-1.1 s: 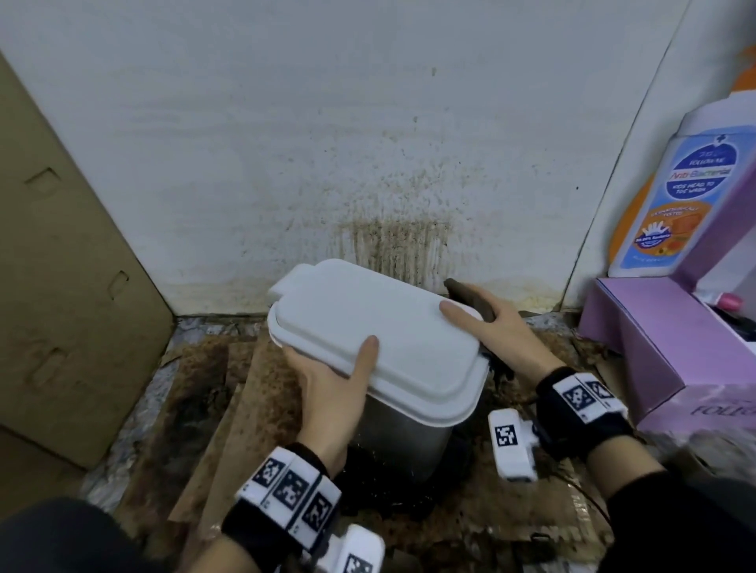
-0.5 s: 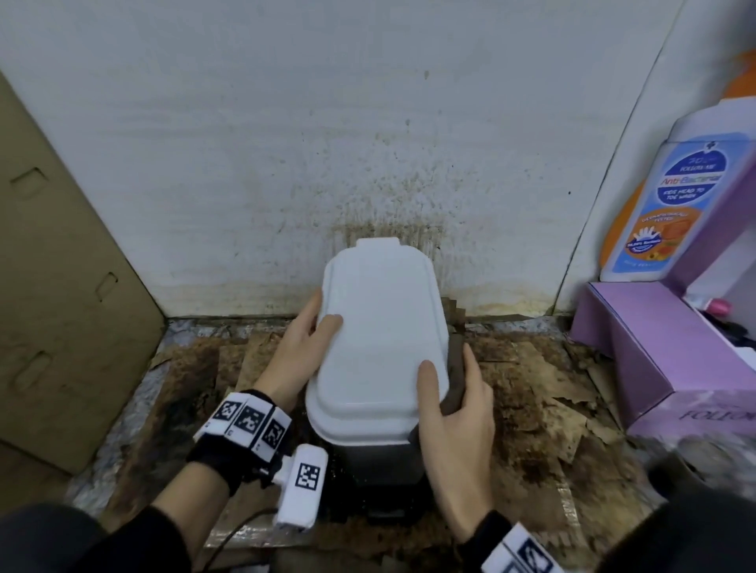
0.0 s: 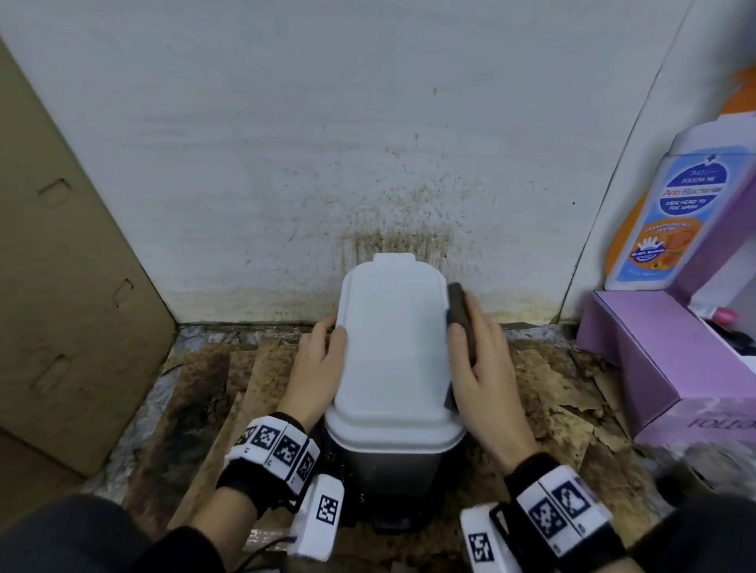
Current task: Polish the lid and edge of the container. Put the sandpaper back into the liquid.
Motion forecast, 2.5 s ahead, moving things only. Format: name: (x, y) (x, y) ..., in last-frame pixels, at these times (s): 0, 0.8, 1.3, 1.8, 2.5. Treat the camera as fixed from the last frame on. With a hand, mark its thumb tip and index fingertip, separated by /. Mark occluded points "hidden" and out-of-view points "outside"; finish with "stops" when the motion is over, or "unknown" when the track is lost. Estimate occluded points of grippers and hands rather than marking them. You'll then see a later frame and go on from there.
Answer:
dark container with white lid: (395, 369) (396, 404) (396, 404) (396, 404) hidden
dark brown sandpaper sheet: (459, 321) (397, 356) (408, 367) (618, 314) outside
left hand: (347, 320)/(345, 309) (360, 346)/(355, 335) (373, 351)/(354, 368) (558, 282)/(537, 287) outside
right hand: (458, 329)/(469, 290) (422, 351)/(436, 329) (441, 364)/(452, 377) (672, 308)/(690, 343) outside

